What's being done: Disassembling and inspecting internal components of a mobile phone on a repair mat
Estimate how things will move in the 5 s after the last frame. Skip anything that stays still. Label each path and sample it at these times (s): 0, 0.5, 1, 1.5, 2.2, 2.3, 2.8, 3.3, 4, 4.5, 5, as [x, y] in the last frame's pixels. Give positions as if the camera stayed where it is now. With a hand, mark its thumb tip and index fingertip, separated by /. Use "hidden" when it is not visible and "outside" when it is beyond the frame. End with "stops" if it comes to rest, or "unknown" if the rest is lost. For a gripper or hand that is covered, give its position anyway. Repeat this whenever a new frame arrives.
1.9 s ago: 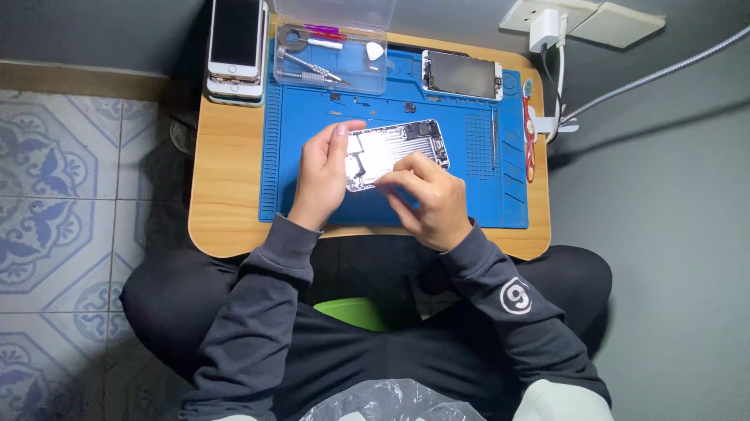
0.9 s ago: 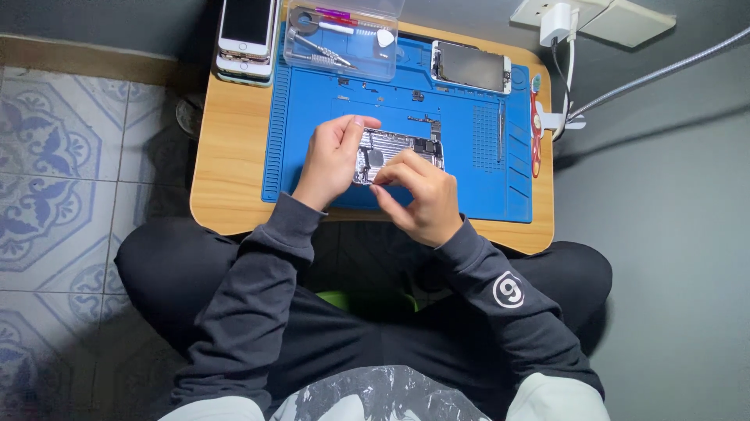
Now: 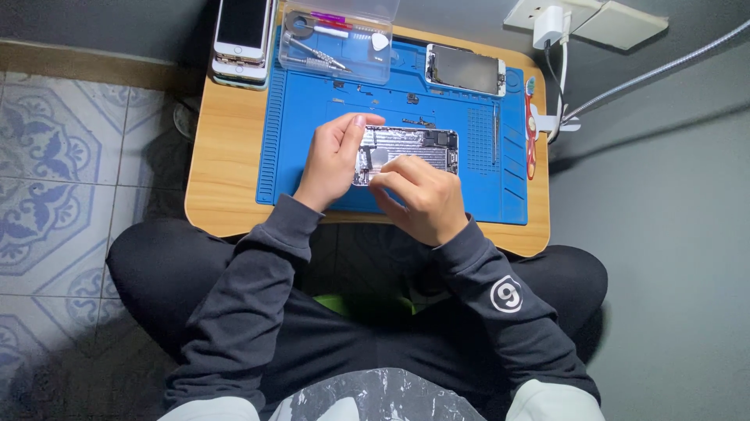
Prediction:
left hand: [357, 119]/[381, 122] [358, 118]/[382, 123] [353, 126]/[373, 122] [350, 127]/[369, 124] [362, 141]/[375, 117] [360, 141]/[372, 118] [363, 135]/[379, 116] [359, 135]/[374, 118] [353, 135]/[366, 118] [344, 148]/[370, 118] [344, 150]/[369, 122]
right hand: [374, 184]/[370, 185] [366, 189]/[365, 186] [360, 191]/[363, 189] [360, 192]/[359, 188] [373, 171]/[371, 174] [373, 172]/[369, 176] [374, 170]/[370, 175] [376, 173]/[370, 177] [381, 169]/[374, 174] [379, 176]/[373, 185] [378, 178]/[371, 184]

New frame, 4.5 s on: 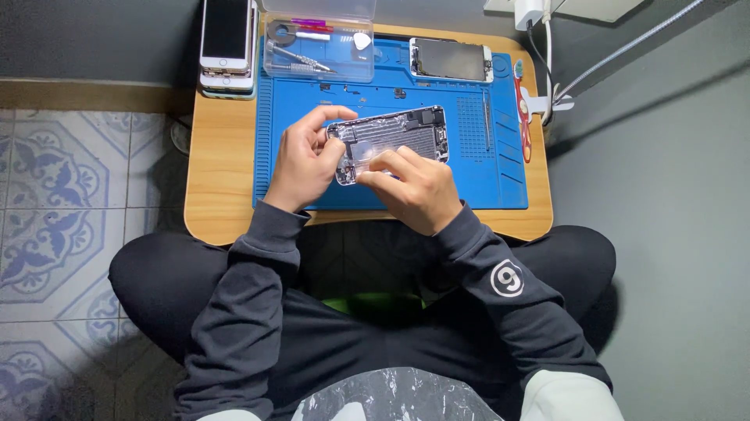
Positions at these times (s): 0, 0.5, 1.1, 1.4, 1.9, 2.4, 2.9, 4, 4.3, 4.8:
opened silver phone housing: [389, 143] [389, 145] [390, 136] [386, 135] [380, 130] [392, 123] [387, 122] [364, 145] stops
left hand: [334, 147]/[356, 115] [333, 149]/[355, 119] [334, 146]/[351, 115] [334, 146]/[347, 109] [333, 138]/[343, 109] [342, 135]/[351, 98] [334, 122]/[343, 91] [318, 138]/[312, 125] [310, 139]/[307, 127] [398, 176]/[406, 164]
right hand: [369, 170]/[364, 180] [367, 173]/[362, 179] [374, 169]/[367, 178] [372, 166]/[370, 175] [378, 159]/[382, 165] [384, 157]/[387, 155] [384, 157]/[388, 155] [364, 166]/[362, 169] [368, 165]/[361, 167] [413, 140]/[395, 131]

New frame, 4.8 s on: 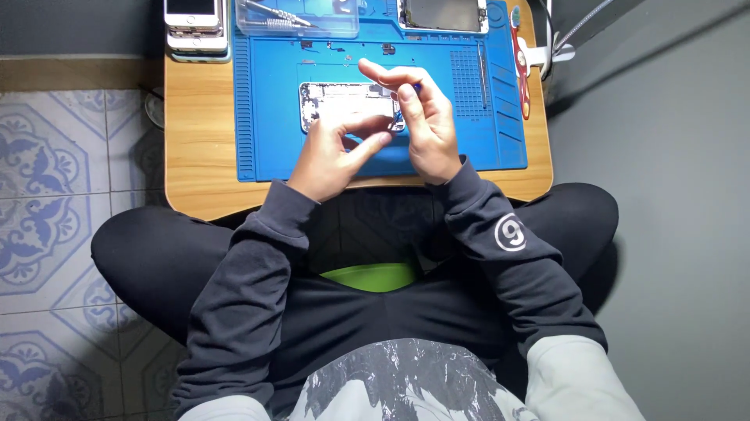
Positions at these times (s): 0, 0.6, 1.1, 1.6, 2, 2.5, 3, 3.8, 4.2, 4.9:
small blue pry tool: [404, 108] [405, 116] [406, 122] [407, 63] outside outside stops
left hand: [389, 135]/[398, 122] [366, 117]/[365, 115] [376, 128]/[370, 124] [352, 108]/[346, 104] [389, 138]/[356, 150] [379, 125]/[348, 148] [441, 167]/[429, 175] [426, 91]/[419, 129] [422, 77]/[397, 69] [358, 54]/[391, 55]
right hand: [403, 90]/[383, 82] [391, 97]/[397, 132] [399, 121]/[404, 118] [430, 61]/[425, 81] [305, 1]/outside outside [389, 112]/[343, 91] [441, 42]/[356, 80] [364, 65]/[337, 84] [359, 84]/[360, 74]

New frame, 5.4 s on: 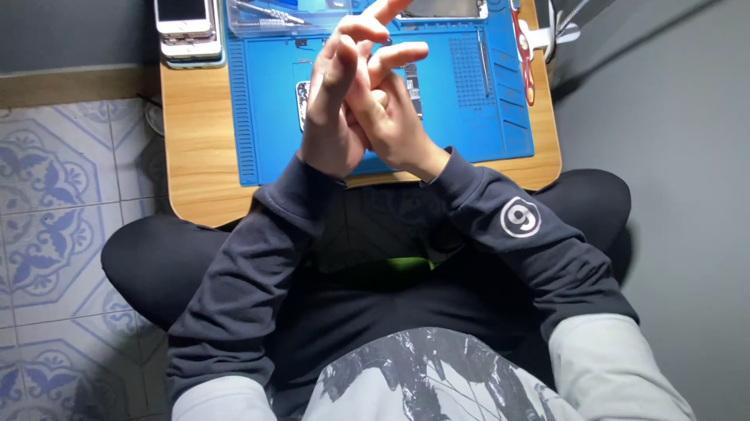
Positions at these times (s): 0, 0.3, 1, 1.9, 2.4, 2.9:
left hand: [345, 50]/[384, 46] [359, 57]/[420, 101] [379, 58]/[366, 94] [418, 92]/[418, 121] [420, 112]/[416, 115] [408, 102]/[417, 110]
right hand: [354, 77]/[354, 104] [384, 97]/[368, 89] [418, 41]/[383, 11] [475, 39]/[378, 45] [426, 81]/[397, 69] [383, 113]/[403, 107]

